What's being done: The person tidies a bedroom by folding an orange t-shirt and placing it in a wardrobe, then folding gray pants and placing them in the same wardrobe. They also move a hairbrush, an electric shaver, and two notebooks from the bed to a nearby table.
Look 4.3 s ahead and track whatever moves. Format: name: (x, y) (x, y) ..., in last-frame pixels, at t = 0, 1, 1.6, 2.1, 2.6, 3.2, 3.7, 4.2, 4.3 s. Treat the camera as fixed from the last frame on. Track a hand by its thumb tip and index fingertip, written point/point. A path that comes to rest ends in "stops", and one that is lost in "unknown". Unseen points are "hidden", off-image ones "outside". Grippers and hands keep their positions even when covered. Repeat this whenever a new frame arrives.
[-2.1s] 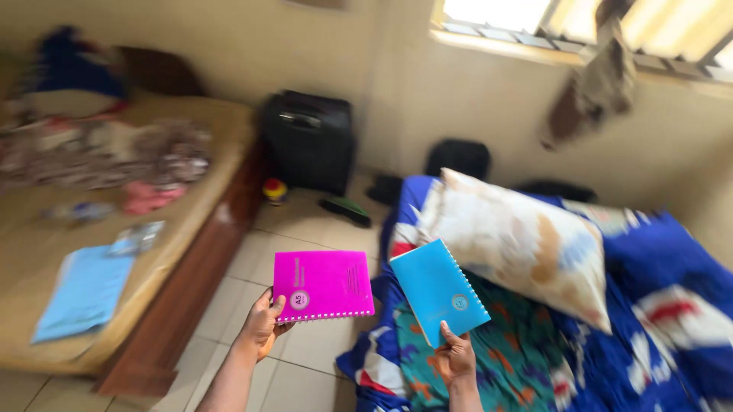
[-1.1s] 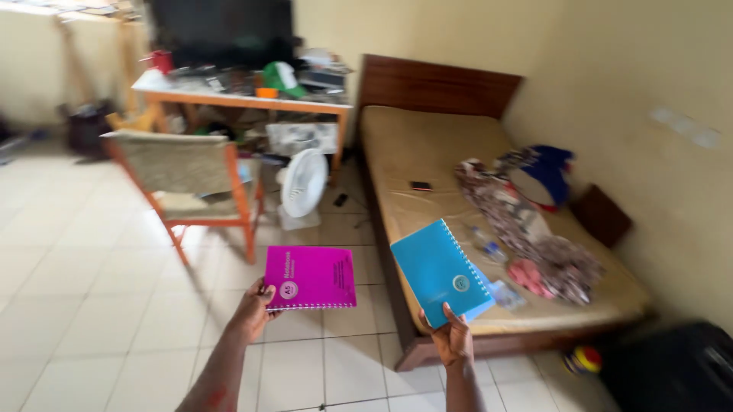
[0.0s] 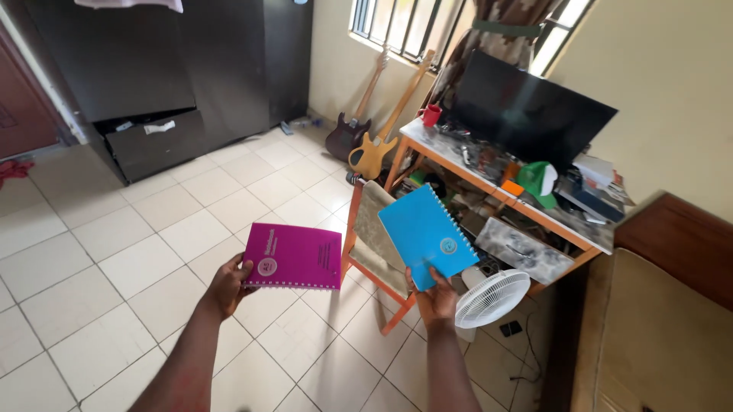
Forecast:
pink spiral notebook: (293, 256) (265, 113) (306, 70) (341, 46) (368, 42) (409, 38) (419, 40) (407, 14) (401, 18)
blue spiral notebook: (427, 237) (358, 125) (377, 104) (408, 108) (425, 109) (455, 103) (457, 118) (435, 67) (435, 67)
left hand: (252, 260)/(260, 255) (243, 128)/(250, 131) (284, 84)/(289, 88) (331, 74)/(338, 77) (360, 70)/(366, 73) (389, 50)/(393, 53) (400, 52)/(405, 56) (403, 65)/(409, 71) (403, 73)/(409, 80)
right hand: (433, 268)/(435, 255) (374, 155)/(374, 155) (389, 126)/(386, 129) (417, 124)/(417, 129) (430, 124)/(434, 129) (451, 129)/(449, 118) (450, 141)/(451, 135) (428, 71)/(422, 81) (417, 87)/(416, 94)

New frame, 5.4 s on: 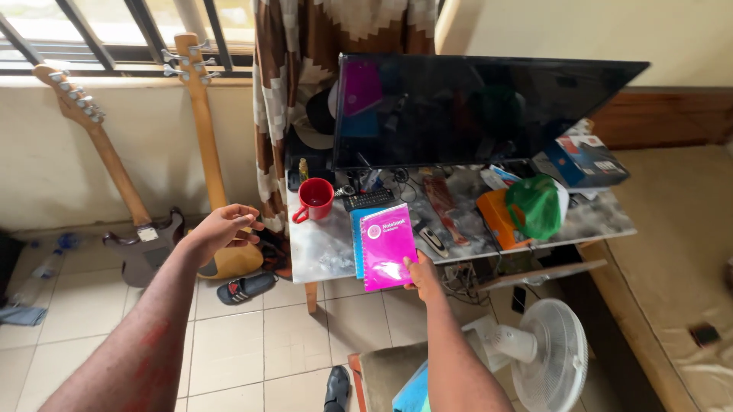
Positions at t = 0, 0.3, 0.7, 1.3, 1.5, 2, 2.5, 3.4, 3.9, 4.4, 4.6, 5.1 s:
pink spiral notebook: (388, 246) (360, 203) (337, 194) (395, 250) (395, 250) (395, 250) (395, 250) hidden hidden hidden hidden hidden
left hand: (251, 215)/(257, 216) (219, 191)/(225, 189) (202, 175)/(204, 172) (265, 198)/(268, 196) (296, 207)/(301, 206) (339, 242)/(345, 243) (372, 309)/(377, 313) outside outside outside outside outside
right hand: (404, 257)/(404, 253) (373, 227)/(373, 225) (357, 228)/(365, 226) (397, 254)/(399, 249) (426, 273)/(427, 268) (451, 365)/(450, 361) outside outside unknown

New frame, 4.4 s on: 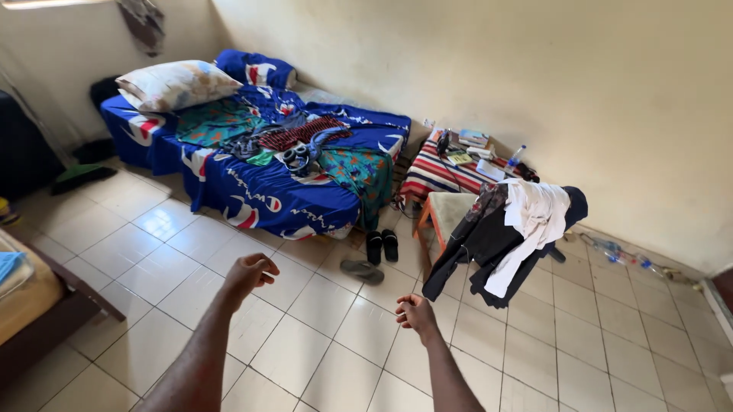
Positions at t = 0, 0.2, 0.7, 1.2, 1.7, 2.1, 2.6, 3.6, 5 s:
dark navy printed t-shirt: (263, 134) (263, 134) (263, 134) (263, 134) (263, 134) (263, 134) (263, 134) (263, 134) (197, 94)
left hand: (267, 265)/(275, 270) (253, 249)/(262, 253) (222, 209)/(224, 210) (201, 171)/(208, 174) (208, 134)/(213, 138) (209, 103)/(213, 106) (200, 99)/(204, 102) (212, 90)/(215, 93) (164, 44)/(156, 38)
right hand: (404, 305)/(398, 306) (382, 291)/(376, 291) (334, 226)/(330, 228) (305, 186)/(302, 188) (307, 163)/(304, 164) (297, 142)/(296, 143) (273, 135)/(269, 135) (263, 137)/(259, 138) (182, 4)/outside

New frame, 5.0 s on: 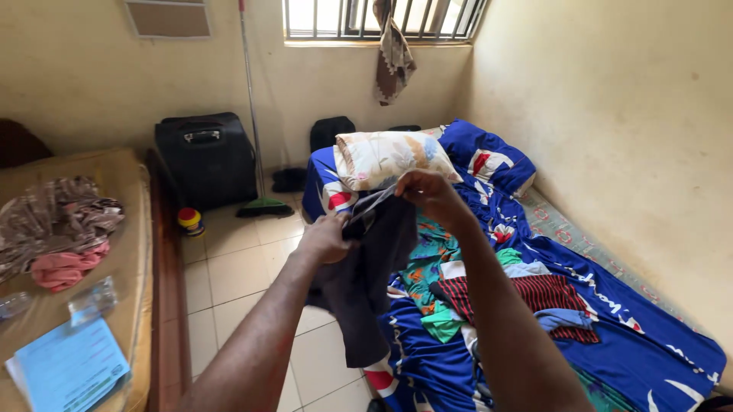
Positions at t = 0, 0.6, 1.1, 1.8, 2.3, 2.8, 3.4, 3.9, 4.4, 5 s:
dark navy printed t-shirt: (366, 269) (309, 317) (402, 297) (504, 383) (498, 410) outside outside outside outside outside
left hand: (348, 233)/(343, 215) (282, 306)/(271, 265) (348, 252)/(345, 241) (448, 273)/(455, 266) (475, 289)/(456, 284) outside outside outside outside outside
right hand: (403, 198)/(399, 194) (356, 269)/(362, 263) (496, 296)/(496, 296) outside outside outside outside outside unknown

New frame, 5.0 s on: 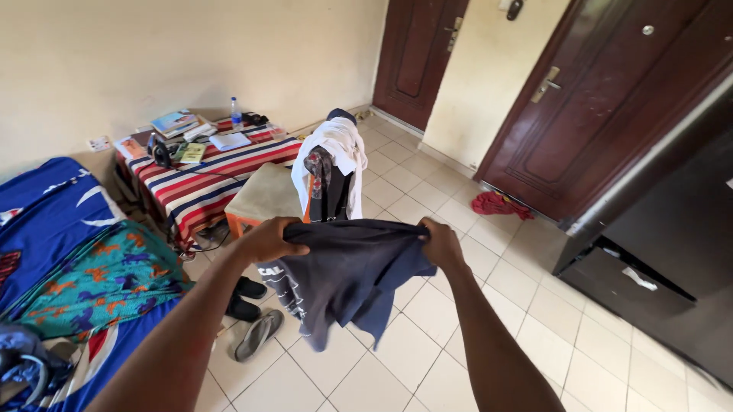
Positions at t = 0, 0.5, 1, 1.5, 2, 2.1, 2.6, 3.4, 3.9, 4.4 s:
dark navy printed t-shirt: (347, 272) (323, 287) (296, 295) (326, 283) (388, 288) (400, 286) (432, 268) (476, 286) (442, 298) (397, 285)
left hand: (307, 252)/(303, 233) (277, 245)/(275, 236) (224, 256)/(231, 240) (247, 217)/(252, 204) (301, 247)/(304, 240) (303, 263)/(304, 244) (346, 223)/(348, 204) (455, 254)/(451, 250) (376, 242)/(383, 234) (353, 234)/(349, 233)
right hand: (425, 237)/(422, 230) (420, 251)/(413, 235) (405, 276)/(393, 258) (432, 271)/(426, 261) (482, 265)/(478, 251) (489, 263)/(484, 249) (530, 234)/(525, 209) (569, 234)/(561, 206) (535, 277)/(529, 265) (511, 289)/(508, 282)

